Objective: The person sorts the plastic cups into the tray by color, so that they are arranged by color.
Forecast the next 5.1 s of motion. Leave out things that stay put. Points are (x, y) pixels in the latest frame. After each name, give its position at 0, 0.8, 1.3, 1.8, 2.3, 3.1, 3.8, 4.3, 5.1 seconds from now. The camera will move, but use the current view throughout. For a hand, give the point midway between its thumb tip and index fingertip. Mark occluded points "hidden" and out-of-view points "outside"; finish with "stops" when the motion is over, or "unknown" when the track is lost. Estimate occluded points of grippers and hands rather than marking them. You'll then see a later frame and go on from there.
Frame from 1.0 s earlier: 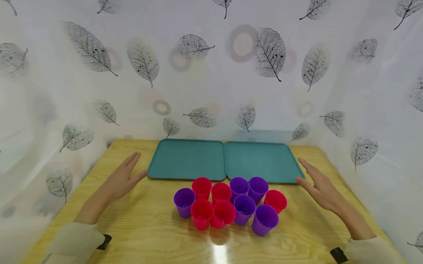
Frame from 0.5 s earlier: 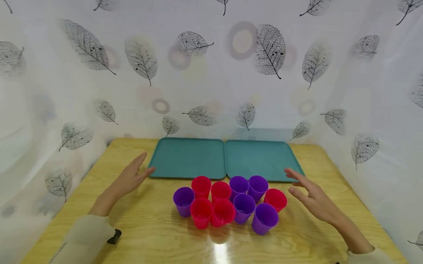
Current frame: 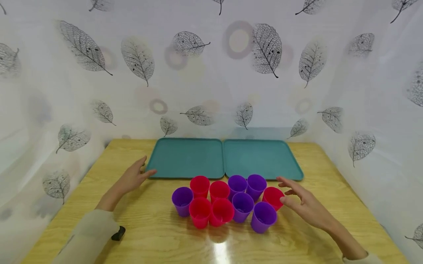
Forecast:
red plastic cup: (273, 198) (274, 197) (273, 197) (275, 197) (287, 184) (273, 138) (244, 122) (227, 126) (217, 135)
right hand: (279, 187) (275, 193) (274, 195) (276, 196) (291, 179) (277, 132) (248, 115) (228, 120) (217, 130)

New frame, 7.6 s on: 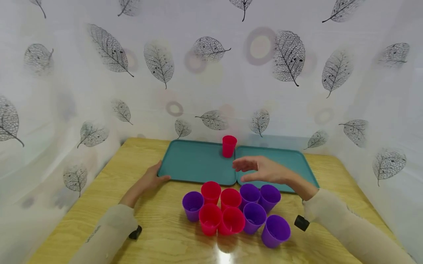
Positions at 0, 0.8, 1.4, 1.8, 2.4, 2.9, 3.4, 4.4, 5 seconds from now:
red plastic cup: (231, 198) (231, 198) (231, 198) (230, 199) (230, 198) (232, 190) (235, 175) (227, 153) (219, 148)
right hand: (235, 172) (232, 192) (232, 197) (230, 198) (229, 198) (232, 187) (237, 170) (229, 147) (220, 141)

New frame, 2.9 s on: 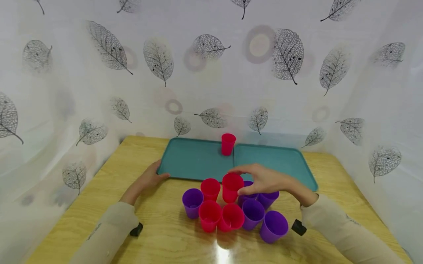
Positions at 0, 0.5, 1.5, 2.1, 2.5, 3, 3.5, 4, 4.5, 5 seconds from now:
red plastic cup: (231, 187) (235, 172) (227, 151) (218, 146) (208, 140) (203, 135) (202, 138) (203, 141) stops
right hand: (232, 184) (237, 167) (229, 144) (220, 138) (209, 133) (203, 128) (202, 134) (203, 136) (206, 133) (214, 142)

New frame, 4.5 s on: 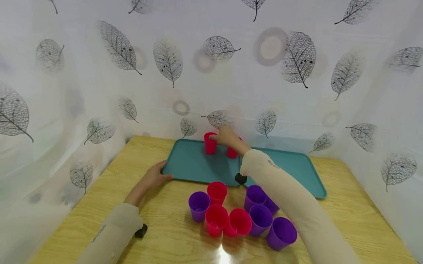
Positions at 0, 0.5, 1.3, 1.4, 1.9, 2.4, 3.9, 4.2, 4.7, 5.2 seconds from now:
red plastic cup: (239, 222) (239, 222) (239, 222) (239, 222) (239, 222) (239, 222) (240, 221) (241, 216) (246, 188) (242, 146)
right hand: (213, 134) (222, 145) (230, 179) (231, 183) (239, 198) (237, 211) (236, 221) (237, 214) (245, 184) (240, 138)

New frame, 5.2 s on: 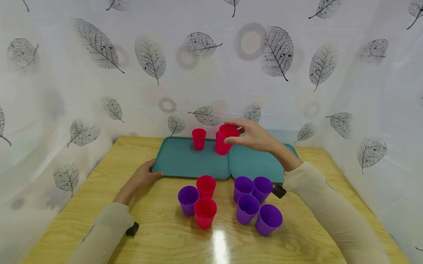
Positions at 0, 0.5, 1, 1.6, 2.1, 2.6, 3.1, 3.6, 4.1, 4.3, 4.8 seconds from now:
red plastic cup: (227, 139) (212, 136) (209, 146) (207, 148) (206, 150) stops
right hand: (225, 132) (208, 131) (205, 139) (203, 142) (202, 145) (205, 137) (210, 147) (218, 175) (213, 196) (212, 202) (208, 209)

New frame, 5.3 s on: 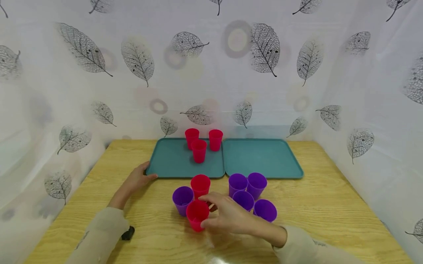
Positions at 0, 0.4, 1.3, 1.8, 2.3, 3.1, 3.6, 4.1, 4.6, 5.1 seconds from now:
red plastic cup: (197, 215) (197, 215) (198, 216) (207, 192) (217, 149) (218, 139) (215, 149) (214, 153) stops
right hand: (198, 212) (197, 213) (197, 215) (207, 187) (218, 143) (217, 133) (215, 144) (215, 147) (215, 148) (221, 141)

